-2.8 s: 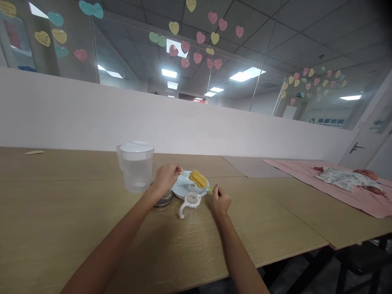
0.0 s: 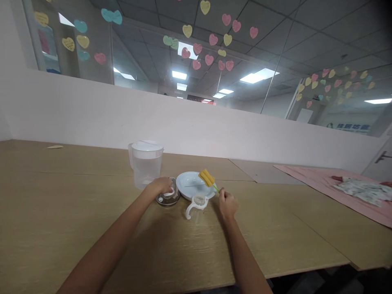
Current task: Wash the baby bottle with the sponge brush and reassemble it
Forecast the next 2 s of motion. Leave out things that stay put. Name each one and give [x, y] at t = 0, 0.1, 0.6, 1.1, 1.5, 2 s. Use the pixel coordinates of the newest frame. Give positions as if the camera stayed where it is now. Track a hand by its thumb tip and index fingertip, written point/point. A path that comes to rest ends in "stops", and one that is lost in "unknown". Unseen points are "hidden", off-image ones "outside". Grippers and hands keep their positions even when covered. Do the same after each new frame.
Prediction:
yellow sponge brush with green handle: [209, 180] [209, 181] [209, 179] [220, 177] [210, 179] [198, 184]
clear baby bottle with white handles: [198, 208] [198, 208] [199, 207] [205, 193] [191, 176] [186, 173]
left hand: [171, 192]/[169, 193] [170, 194]/[169, 193] [208, 207]/[201, 199] [213, 199]/[209, 184] [195, 184]/[199, 171] [195, 179]/[200, 182]
right hand: [223, 189]/[220, 196] [223, 189]/[219, 196] [223, 188]/[220, 196] [231, 186]/[223, 197] [227, 186]/[223, 197] [212, 187]/[214, 196]

